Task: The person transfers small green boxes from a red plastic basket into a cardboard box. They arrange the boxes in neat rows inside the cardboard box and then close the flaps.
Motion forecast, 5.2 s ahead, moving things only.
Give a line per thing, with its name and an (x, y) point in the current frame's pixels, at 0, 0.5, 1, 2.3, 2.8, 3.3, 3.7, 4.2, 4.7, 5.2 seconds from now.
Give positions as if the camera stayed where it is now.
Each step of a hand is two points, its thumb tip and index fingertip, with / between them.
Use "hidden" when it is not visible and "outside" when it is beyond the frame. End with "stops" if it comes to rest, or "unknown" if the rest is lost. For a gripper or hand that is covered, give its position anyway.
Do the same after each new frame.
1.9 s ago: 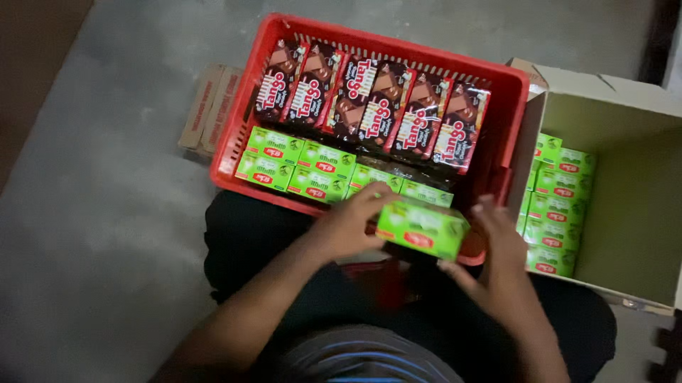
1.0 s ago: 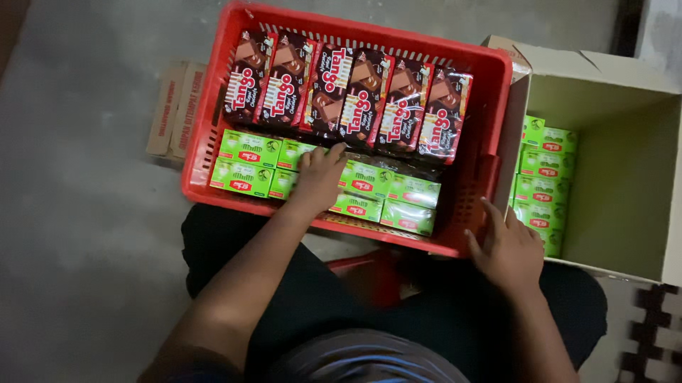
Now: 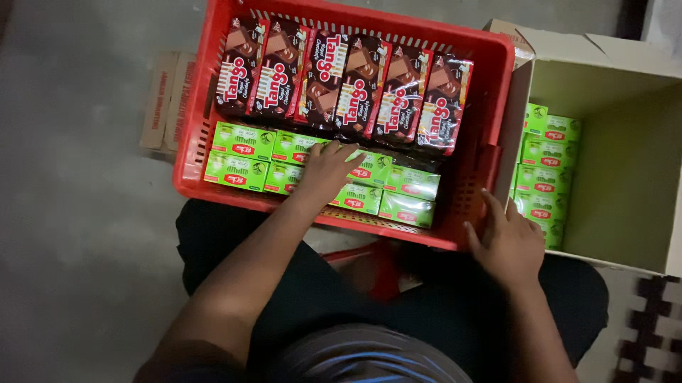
small green tea box: (536, 119) (536, 119) (536, 119) (624, 146) (439, 224) (367, 198) (362, 186) (357, 192) (356, 193) (370, 191)
left hand: (355, 176)/(363, 153) (357, 175)/(358, 167) (413, 219)/(402, 210) (409, 214)/(394, 216) (396, 222)/(407, 178) (343, 215)/(362, 172) (349, 209)/(357, 168) (351, 191)/(359, 153) (346, 193)/(353, 155) (368, 201)/(378, 172)
right hand: (467, 228)/(484, 196) (467, 226)/(484, 192) (517, 199)/(517, 184) (635, 167)/(663, 140) (461, 261)/(485, 214) (426, 243)/(440, 197) (466, 219)/(492, 183) stops

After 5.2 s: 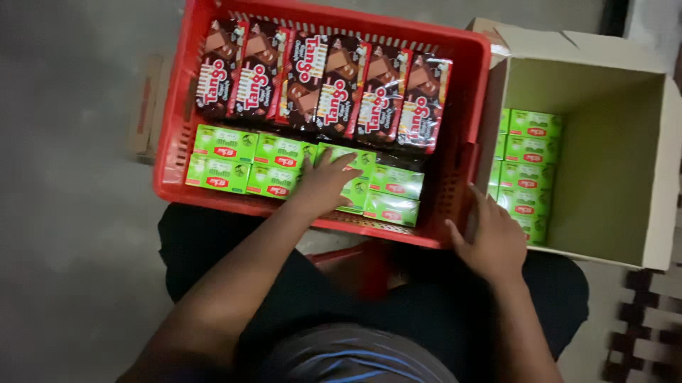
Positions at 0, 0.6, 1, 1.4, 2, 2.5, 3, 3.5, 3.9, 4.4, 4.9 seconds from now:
small green tea box: (350, 194) (330, 190) stops
small green tea box: (486, 193) (486, 193) (486, 193) (486, 193) (486, 193) (486, 193) (479, 193) (498, 184) (528, 165) (537, 186) (423, 218)
left hand: (349, 204)/(359, 174) (393, 215)/(385, 218) (393, 212)/(386, 219) (394, 209)/(389, 211) (393, 209)/(387, 211) (397, 210)/(388, 214) (396, 210)/(387, 215) (393, 211)/(386, 213) (393, 210)/(386, 215) (403, 219)/(404, 194) (378, 229)/(403, 185)
right hand: (447, 225)/(470, 186) (523, 200)/(534, 179) (550, 196)/(515, 180) (505, 204)/(497, 184) (514, 207)/(496, 187) (502, 203)/(495, 196) (493, 219)/(482, 180) (496, 209)/(485, 172) (528, 186)/(533, 157) (517, 226)/(564, 178) (450, 252)/(471, 196)

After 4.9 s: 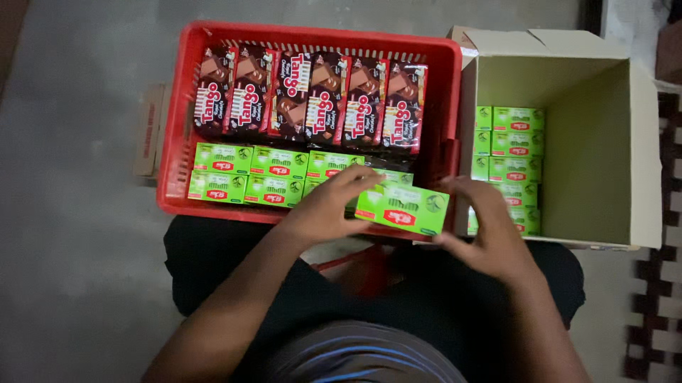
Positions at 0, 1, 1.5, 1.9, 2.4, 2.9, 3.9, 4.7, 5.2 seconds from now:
small green tea box: (403, 207) (390, 180) (391, 182) (391, 180) stops
small green tea box: (472, 216) (472, 216) (472, 216) (472, 216) (472, 216) (472, 216) (449, 220) (474, 198) (537, 185)
left hand: (365, 223)/(384, 180) (370, 196)/(374, 161) (366, 195)/(372, 164) (369, 191)/(375, 161) (384, 198)/(380, 187) (392, 215)/(384, 218) (392, 216)/(388, 215) (397, 211)/(386, 216) (388, 216)/(382, 216)
right hand: (433, 239)/(447, 186) (477, 207)/(482, 196) (478, 207)/(483, 195) (478, 207)/(483, 196) (483, 206)/(489, 196) (517, 192)/(508, 180) (452, 231)/(447, 208) (474, 215)/(470, 187) (539, 223)/(569, 167)

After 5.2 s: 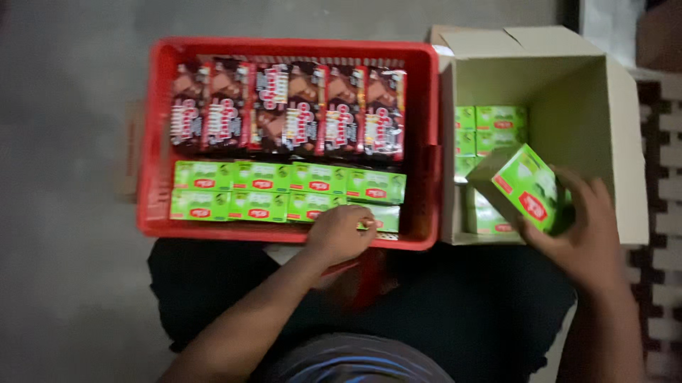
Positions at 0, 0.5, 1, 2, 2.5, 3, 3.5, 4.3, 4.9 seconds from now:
small green tea box: (519, 189) (365, 236) (374, 219) (363, 211) (356, 206) stops
left hand: (375, 226)/(369, 227) (343, 249)/(361, 203) (349, 236)/(361, 195) (321, 213)/(327, 175) (315, 190)/(307, 162) (311, 206)/(301, 163) (311, 223)/(313, 172) (294, 234)/(305, 176) (268, 235)/(271, 170)
right hand: (523, 227)/(550, 170) (398, 260)/(384, 204) (460, 215)/(471, 188) (370, 211)/(367, 176) (367, 221)/(363, 187) (366, 212)/(367, 184) (353, 228)/(362, 183) (359, 225)/(359, 179) (362, 225)/(357, 179)

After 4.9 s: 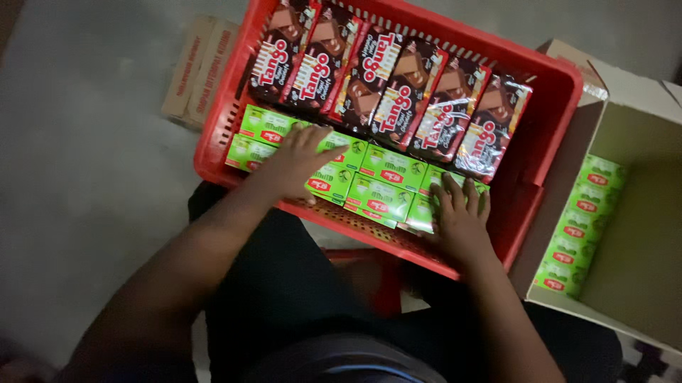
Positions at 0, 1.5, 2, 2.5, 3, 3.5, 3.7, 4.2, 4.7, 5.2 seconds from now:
left hand: (324, 214)/(346, 145) (265, 169)/(273, 142) (330, 208)/(313, 218) (342, 214)/(325, 210) (336, 184)/(341, 164) (323, 194)/(324, 140) (324, 195)/(323, 140) (328, 193)/(323, 136) (326, 173)/(333, 157) (455, 256)/(460, 255)
right hand: (420, 235)/(434, 186) (309, 190)/(306, 172) (387, 218)/(390, 228) (380, 222)/(381, 240) (418, 230)/(429, 191) (412, 234)/(430, 183) (407, 238)/(429, 184) (435, 228)/(470, 189) (454, 225)/(468, 202) (648, 276)/(650, 271)

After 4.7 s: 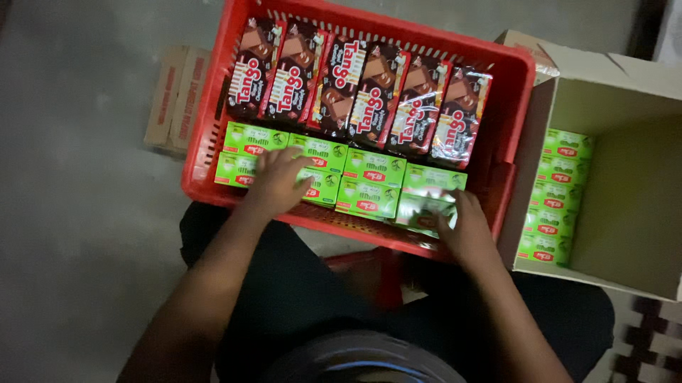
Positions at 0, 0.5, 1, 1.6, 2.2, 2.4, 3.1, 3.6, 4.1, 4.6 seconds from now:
small green tea box: (550, 222) (550, 222) (549, 220) (555, 221) (499, 216) (501, 217) (607, 238) (403, 255) (253, 143) (252, 138)
left hand: (310, 179)/(314, 163) (441, 239)/(445, 238) (439, 233)/(441, 229) (447, 230)/(446, 231) (443, 233)/(443, 232) (441, 230)/(442, 231) (449, 236)/(449, 227) (362, 261)/(393, 229) (227, 156)/(246, 121) (225, 141)/(247, 117)
right hand: (437, 211)/(447, 187) (616, 231)/(617, 226) (562, 229)/(538, 219) (549, 214)/(580, 208) (496, 224)/(500, 194) (516, 228)/(515, 191) (586, 272)/(670, 235) (420, 288)/(443, 233) (435, 270)/(447, 234) (440, 271)/(447, 233)

